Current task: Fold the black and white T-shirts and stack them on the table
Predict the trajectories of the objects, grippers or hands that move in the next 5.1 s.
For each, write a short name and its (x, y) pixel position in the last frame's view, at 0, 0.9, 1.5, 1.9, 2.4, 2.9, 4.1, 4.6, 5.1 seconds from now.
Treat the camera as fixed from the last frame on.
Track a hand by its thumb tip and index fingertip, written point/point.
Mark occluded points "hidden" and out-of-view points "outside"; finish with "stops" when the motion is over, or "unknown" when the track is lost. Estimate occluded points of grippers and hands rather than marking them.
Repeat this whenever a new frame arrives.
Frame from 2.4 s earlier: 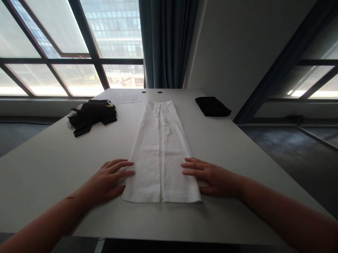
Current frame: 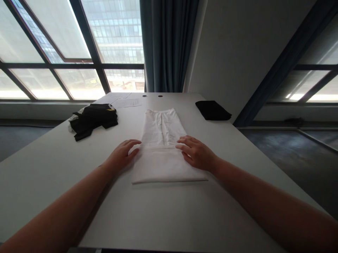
white T-shirt: (164, 148) (166, 162) (166, 177) (165, 177) (166, 173) (163, 184) (166, 167) (166, 162) (167, 148)
left hand: (139, 149)/(141, 144) (147, 160)/(150, 152) (148, 128)/(147, 126) (145, 128)/(146, 122) (144, 120)/(141, 116) (135, 159)/(141, 161) (153, 133)/(152, 128) (165, 209)/(166, 194) (140, 164)/(147, 163)
right hand: (183, 152)/(175, 147) (180, 163)/(182, 158) (178, 128)/(177, 125) (178, 127)/(177, 123) (184, 119)/(184, 116) (197, 152)/(193, 157) (178, 134)/(178, 127) (191, 210)/(191, 200) (202, 166)/(197, 168)

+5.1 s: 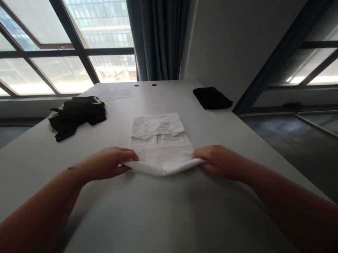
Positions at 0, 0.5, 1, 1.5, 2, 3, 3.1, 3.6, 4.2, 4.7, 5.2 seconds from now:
white T-shirt: (161, 146) (163, 166) (166, 181) (167, 180) (164, 174) (166, 182) (163, 181) (158, 192) (156, 193) (156, 192) (158, 188)
left hand: (129, 167)/(137, 165) (115, 178)/(122, 177) (136, 153)/(132, 155) (134, 150)/(130, 151) (162, 173)/(162, 154) (159, 163)/(159, 147) (160, 166)/(161, 149) (157, 164)/(156, 156) (154, 155)/(148, 163) (149, 154)/(146, 161) (145, 153)/(137, 162)
right hand: (201, 164)/(195, 167) (223, 173)/(229, 179) (192, 154)/(198, 155) (193, 149)/(190, 148) (171, 179)/(167, 157) (179, 161)/(175, 147) (179, 159)/(176, 145) (181, 158)/(181, 154) (181, 155)/(176, 141) (179, 164)/(171, 153) (186, 168)/(175, 157)

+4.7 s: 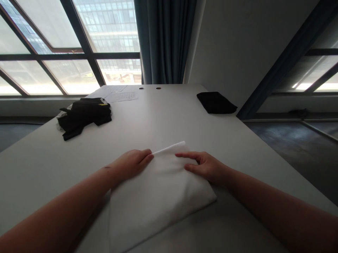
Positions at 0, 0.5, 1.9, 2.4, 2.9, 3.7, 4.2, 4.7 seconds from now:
white T-shirt: (160, 193) (162, 190) (217, 98) stops
black printed T-shirt: (90, 110) (90, 110) (90, 110) (90, 110) (90, 110) (91, 110) (130, 117) (165, 136)
left hand: (153, 156)/(149, 163) (148, 154)/(141, 163) (144, 150)/(138, 156) (154, 155)/(157, 154) (163, 147)/(166, 136) (90, 114)/(85, 111) (155, 135)/(161, 128) (146, 147)/(151, 136)
right hand: (183, 166)/(174, 155) (190, 171)/(178, 160) (218, 101)/(226, 96) (219, 108)/(221, 108) (211, 118)/(210, 114) (189, 150)/(186, 148) (194, 146)/(189, 144) (187, 169)/(178, 159)

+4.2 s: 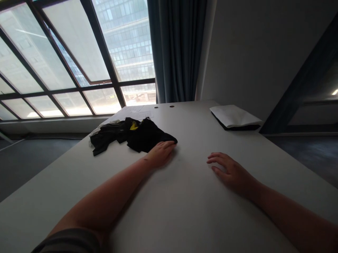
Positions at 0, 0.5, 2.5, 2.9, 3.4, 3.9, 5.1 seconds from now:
black printed T-shirt: (148, 136) (181, 155) (197, 161) (205, 163) (207, 162) (210, 184) (225, 194)
left hand: (171, 153)/(177, 146) (163, 166)/(168, 154) (159, 164)/(163, 157) (165, 176)/(176, 173) (157, 159)/(158, 157) (151, 176)/(160, 164) (151, 154)/(150, 151)
right hand: (213, 167)/(208, 165) (208, 194)/(197, 181) (236, 148)/(238, 140) (200, 193)/(190, 173) (217, 161)/(217, 162) (259, 192)/(235, 169) (241, 188)/(243, 184)

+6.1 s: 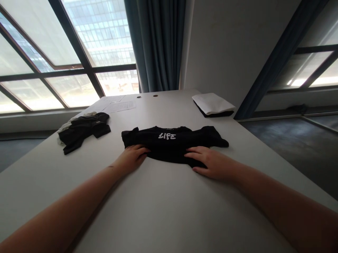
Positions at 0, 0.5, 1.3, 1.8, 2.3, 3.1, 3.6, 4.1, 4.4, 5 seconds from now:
black printed T-shirt: (172, 144) (180, 163) (173, 188) (174, 188) (170, 190) (171, 178) (170, 171) (169, 169) stops
left hand: (147, 156)/(151, 153) (126, 144)/(125, 151) (128, 144)/(120, 150) (141, 150)/(141, 141) (133, 148)/(131, 147) (151, 136)/(150, 129) (153, 129)/(151, 122) (156, 124)/(155, 119) (154, 123)/(153, 119) (152, 124)/(152, 122)

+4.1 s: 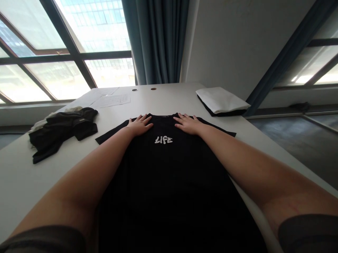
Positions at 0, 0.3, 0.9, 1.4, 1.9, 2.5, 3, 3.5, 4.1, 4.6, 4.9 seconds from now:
black printed T-shirt: (168, 179) (170, 177) (169, 178) (169, 202) (168, 228) (169, 222) (169, 191) (166, 193) stops
left hand: (153, 124)/(151, 117) (151, 123)/(149, 117) (148, 125)/(147, 121) outside/(132, 234) outside (149, 182)/(148, 162) (138, 134)/(132, 128) (136, 131)/(130, 126) (142, 134)/(138, 128) stops
right hand: (174, 125)/(173, 118) (175, 122)/(174, 115) (178, 129)/(176, 119) (206, 237)/(189, 209) outside (178, 181)/(175, 157) (194, 132)/(196, 126) (222, 132)/(226, 129) (222, 120)/(225, 114) (222, 119)/(218, 117) (211, 130)/(206, 111)

